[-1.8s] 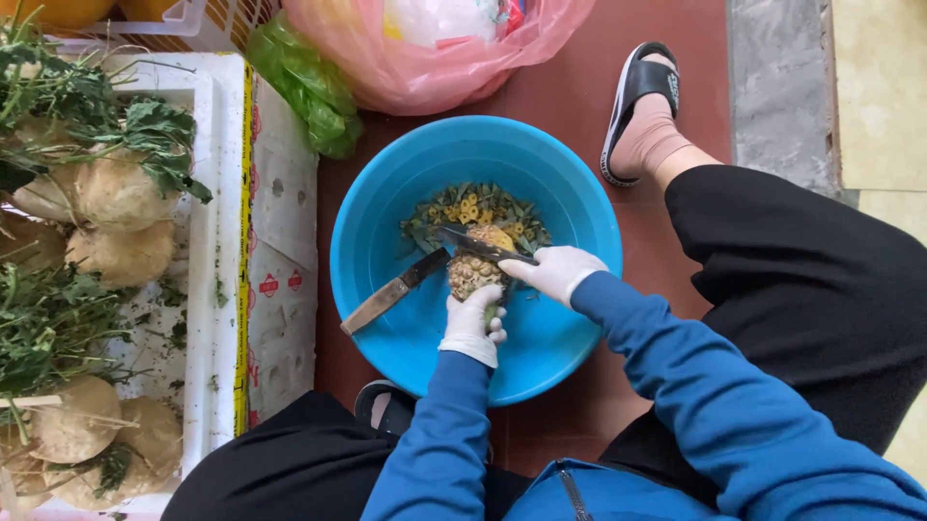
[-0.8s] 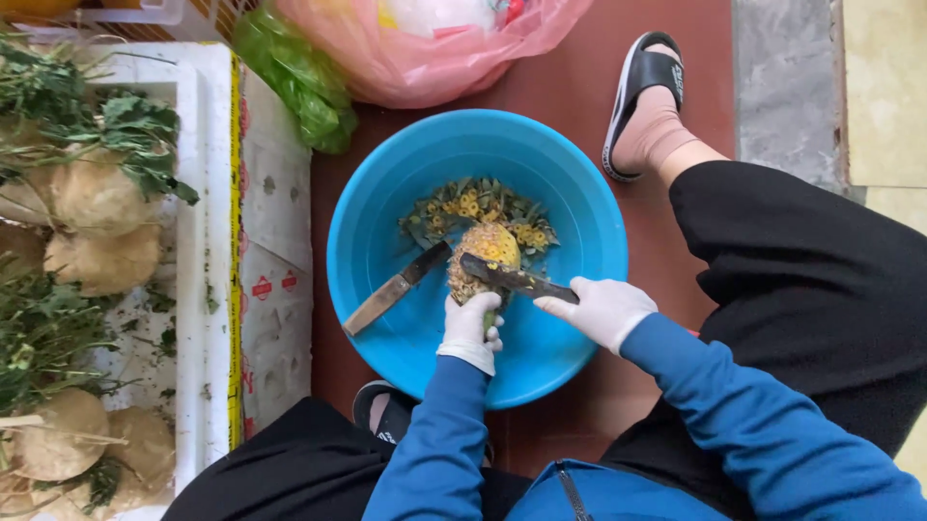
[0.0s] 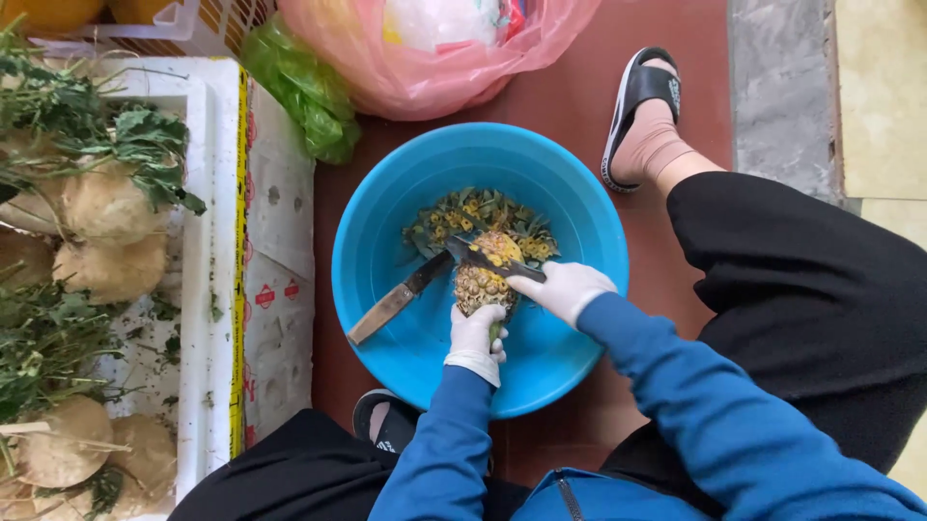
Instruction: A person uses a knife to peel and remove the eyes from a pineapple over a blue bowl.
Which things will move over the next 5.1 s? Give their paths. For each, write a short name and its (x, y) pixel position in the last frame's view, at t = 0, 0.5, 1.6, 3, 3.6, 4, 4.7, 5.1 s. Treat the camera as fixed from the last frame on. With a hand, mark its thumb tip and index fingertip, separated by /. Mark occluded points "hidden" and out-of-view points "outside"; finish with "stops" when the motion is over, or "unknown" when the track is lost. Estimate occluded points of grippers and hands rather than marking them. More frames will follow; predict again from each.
small pineapple: (488, 274) (487, 285) (493, 261) (490, 261) (484, 271) (482, 270) (503, 256) (495, 276)
red-handled peeling knife: (543, 278) (554, 268) (567, 295) (559, 282) (558, 256) (544, 241) (532, 259) (532, 259)
wooden-handled knife: (401, 295) (401, 295) (401, 295) (401, 295) (401, 295) (401, 295) (383, 311) (412, 249)
left hand: (505, 313)/(467, 304) (503, 317)/(463, 307) (511, 298)/(458, 277) (504, 304)/(457, 283) (494, 310)/(447, 279) (493, 317)/(447, 284) (479, 319)/(489, 288) (514, 305)/(457, 282)
right hand: (505, 277)/(548, 292) (516, 267)/(557, 280) (555, 297)/(585, 316) (534, 283)/(572, 293) (524, 253)/(566, 276) (522, 234)/(557, 273) (405, 327)/(382, 291) (426, 245)/(412, 222)

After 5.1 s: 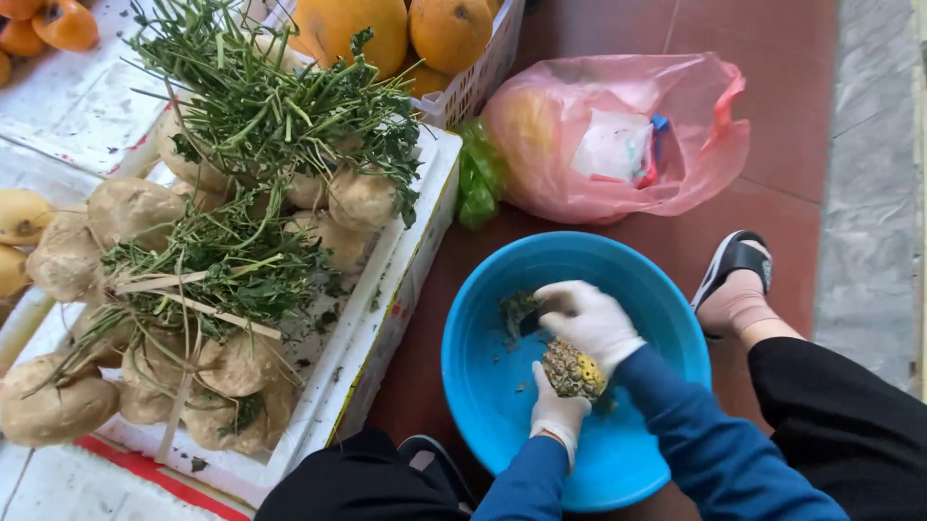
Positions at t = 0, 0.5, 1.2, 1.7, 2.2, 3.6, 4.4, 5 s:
small pineapple: (574, 370) (574, 365) (572, 363) (578, 363) (553, 380) (527, 374) (534, 376) (535, 378)
red-handled peeling knife: (638, 363) (638, 363) (638, 363) (647, 371) (665, 424) (647, 447) (644, 447) (634, 421)
wooden-handled knife: (539, 317) (580, 261) (568, 258) stops
left hand: (585, 404)/(533, 364) (575, 411)/(530, 365) (574, 409)/(529, 366) (596, 400)/(537, 381) (558, 417)/(531, 394) (533, 421)/(479, 385) (543, 422)/(488, 387) (542, 425)/(486, 384)
right hand: (546, 319)/(538, 295) (596, 257)/(585, 236) (580, 244)/(584, 213) (655, 387)/(645, 349) (633, 408)/(632, 404) (599, 442)/(625, 445) (597, 444)/(625, 457) (579, 405)/(608, 433)

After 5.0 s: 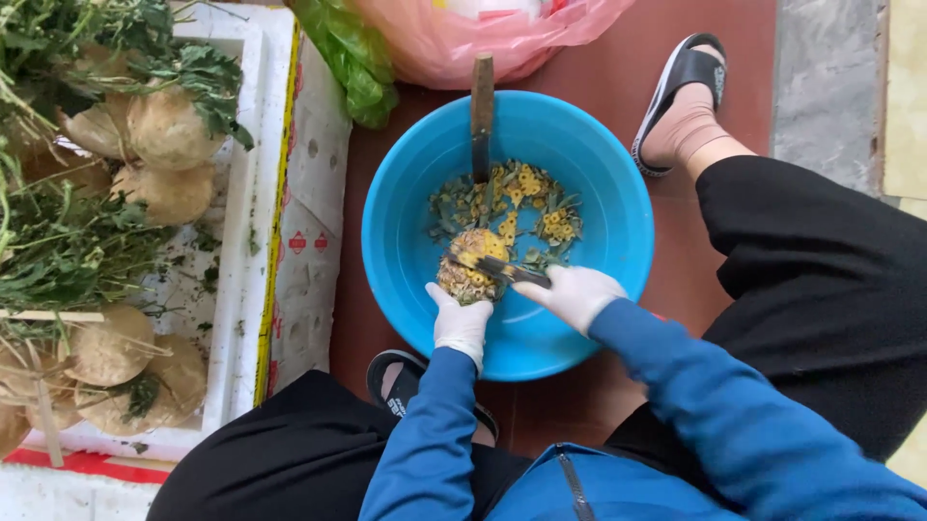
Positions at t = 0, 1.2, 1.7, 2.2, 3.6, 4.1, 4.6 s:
red-handled peeling knife: (555, 284) (538, 258) (566, 301) (564, 292) (531, 248) (530, 260) (564, 309)
left hand: (487, 310)/(429, 286) (483, 315)/(427, 283) (485, 302)/(429, 277) (489, 316)/(436, 278) (486, 327)/(437, 284) (481, 288)/(441, 310) (495, 299)/(444, 300)
right hand: (514, 281)/(555, 298) (517, 249)/(548, 287) (534, 310)/(574, 309) (534, 296)/(573, 306) (544, 272)/(509, 247) (518, 255)/(549, 290) (540, 316)/(573, 318)

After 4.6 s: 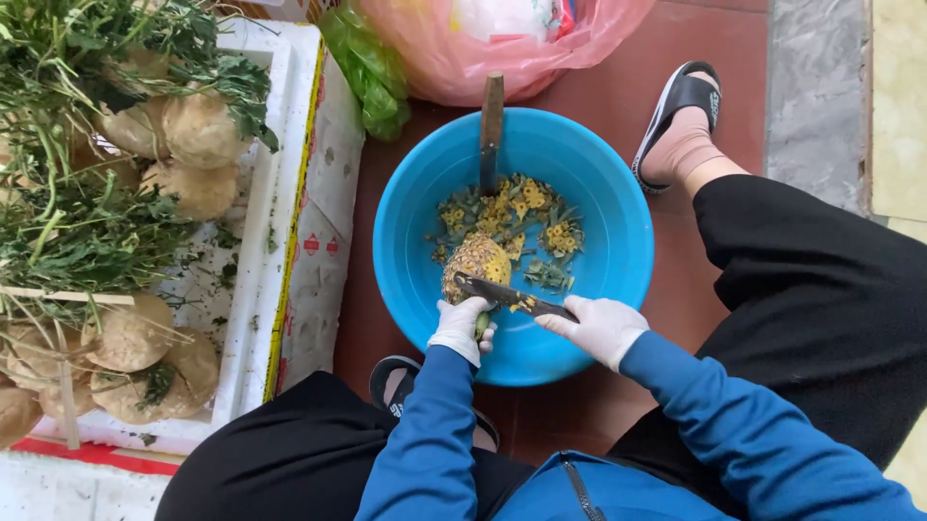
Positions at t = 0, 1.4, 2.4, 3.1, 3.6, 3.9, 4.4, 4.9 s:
red-handled peeling knife: (562, 313) (532, 265) (553, 303) (550, 292) (552, 288) (524, 255) (553, 296) (541, 260)
left hand: (495, 303)/(445, 306) (494, 323)/(445, 304) (484, 300)/(467, 302) (493, 304)/(474, 307) (499, 312)/(471, 309) (496, 309)/(467, 308) (487, 294)/(488, 307) (489, 298)/(490, 313)
right hand: (539, 317)/(571, 322) (531, 270)/(541, 266) (529, 307)/(564, 315) (525, 294)/(560, 296) (527, 288)/(563, 309) (496, 246)/(531, 272) (534, 288)/(568, 309) (517, 264)/(549, 284)

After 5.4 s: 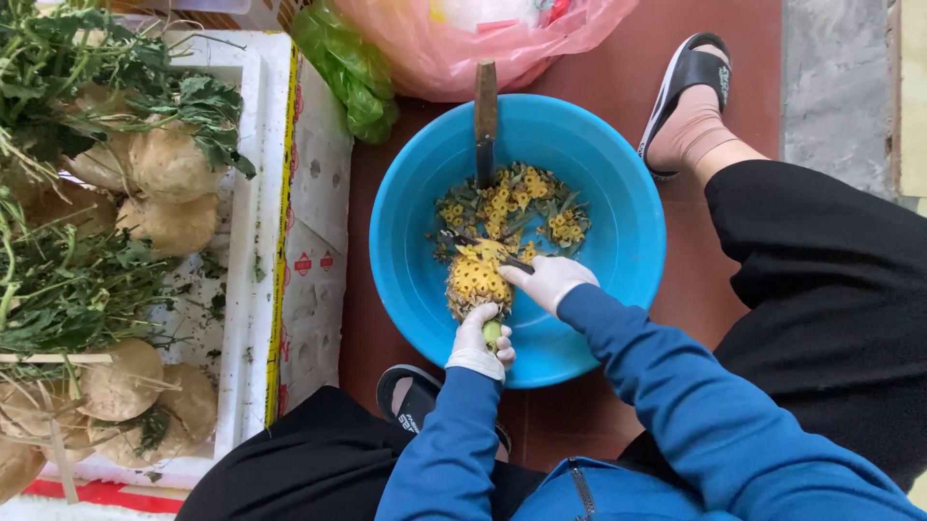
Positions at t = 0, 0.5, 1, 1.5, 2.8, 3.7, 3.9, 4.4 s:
small pineapple: (479, 282) (479, 264) (469, 261) (468, 266) stops
red-handled peeling knife: (529, 268) (570, 271) (566, 311) (544, 246) (530, 260) (560, 310) stops
left hand: (500, 305)/(491, 316) (506, 307)/(445, 279) (495, 300)/(430, 281) (485, 316)/(426, 279) (487, 327)/(432, 282) (483, 317)/(446, 296) (487, 320)/(440, 300) (486, 317)/(437, 299)
right hand: (503, 264)/(536, 284) (554, 273)/(578, 301) (540, 325)/(580, 319) (513, 233)/(547, 277) (499, 257)/(536, 278) (532, 318)/(569, 325) (530, 317)/(570, 319) (534, 324)/(574, 328)

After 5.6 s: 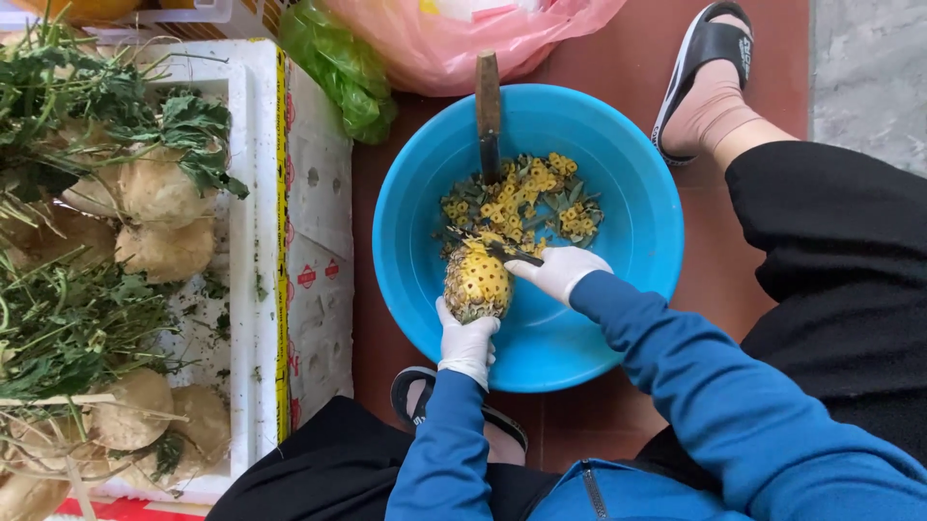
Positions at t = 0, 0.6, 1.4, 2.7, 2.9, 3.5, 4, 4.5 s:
red-handled peeling knife: (537, 260) (531, 247) (583, 324) (548, 287) (553, 295) (561, 288) (551, 276) (536, 264)
left hand: (496, 326)/(447, 300) (496, 326)/(445, 298) (493, 306)/(429, 290) (478, 336)/(430, 295) stops
right hand: (511, 257)/(547, 268) (497, 239)/(542, 275) (558, 340)/(596, 328) (512, 292)/(552, 297) (520, 303)/(562, 311) (527, 292)/(570, 310) (527, 278)/(562, 283) (497, 259)/(550, 298)

